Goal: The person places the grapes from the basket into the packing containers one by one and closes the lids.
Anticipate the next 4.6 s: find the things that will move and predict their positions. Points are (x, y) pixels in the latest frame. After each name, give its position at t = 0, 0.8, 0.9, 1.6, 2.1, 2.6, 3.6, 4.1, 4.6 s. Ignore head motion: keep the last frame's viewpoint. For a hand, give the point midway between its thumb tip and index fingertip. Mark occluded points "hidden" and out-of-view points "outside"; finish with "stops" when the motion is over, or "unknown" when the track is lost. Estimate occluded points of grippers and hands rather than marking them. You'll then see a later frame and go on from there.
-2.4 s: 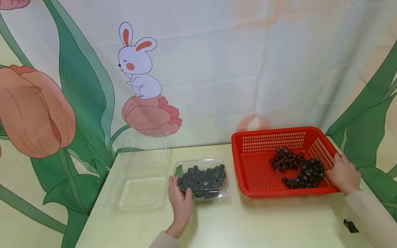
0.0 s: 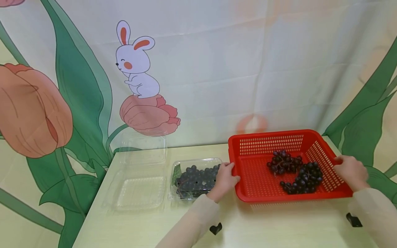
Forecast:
left hand: (228, 164) (228, 164) (229, 164) (245, 153) (259, 156) (272, 162) (283, 165) (285, 169) (286, 171)

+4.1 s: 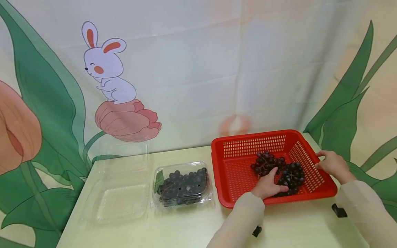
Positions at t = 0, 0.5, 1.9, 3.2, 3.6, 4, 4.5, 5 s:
left hand: (268, 171) (269, 172) (274, 179) (269, 183) (265, 182) (257, 177) (263, 173) (269, 173)

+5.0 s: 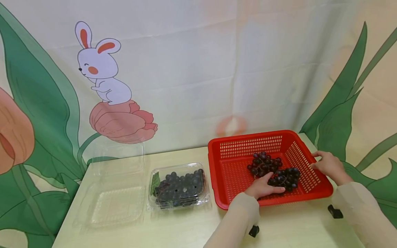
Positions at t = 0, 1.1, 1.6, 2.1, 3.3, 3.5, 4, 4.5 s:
left hand: (266, 174) (268, 182) (268, 183) (266, 183) (267, 181) stops

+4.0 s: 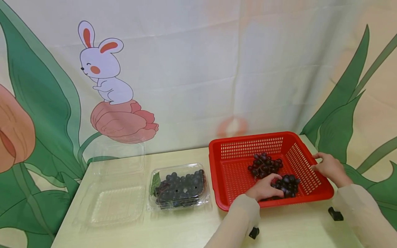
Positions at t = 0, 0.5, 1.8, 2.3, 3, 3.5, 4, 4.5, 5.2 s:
dark purple grape bunch: (284, 187) (283, 188) (278, 181) (273, 173) (261, 164) (248, 165) (231, 167) (209, 169) (180, 172)
left hand: (270, 180) (270, 181) (266, 174) (262, 167) (247, 157) (237, 159) (219, 161) (199, 163) (172, 168)

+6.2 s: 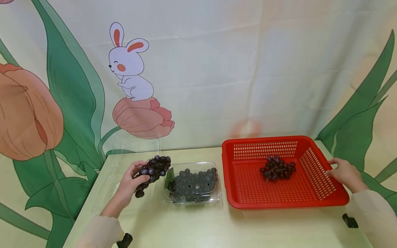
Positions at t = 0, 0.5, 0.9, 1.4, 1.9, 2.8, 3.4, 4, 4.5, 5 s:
dark purple grape bunch: (152, 172) (140, 176) (136, 180) (138, 184) (140, 185) (144, 186) (145, 187) stops
left hand: (150, 165) (138, 168) (136, 171) (139, 174) (142, 175) (146, 175) (151, 176) (151, 178) (150, 178) (147, 175)

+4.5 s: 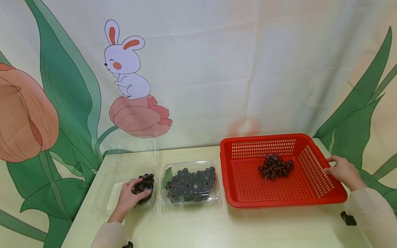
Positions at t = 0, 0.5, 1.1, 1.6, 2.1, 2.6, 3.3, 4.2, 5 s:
left hand: (148, 177) (145, 175) (143, 173) (145, 169) (152, 165) (162, 161) (178, 161) (203, 161) (220, 157)

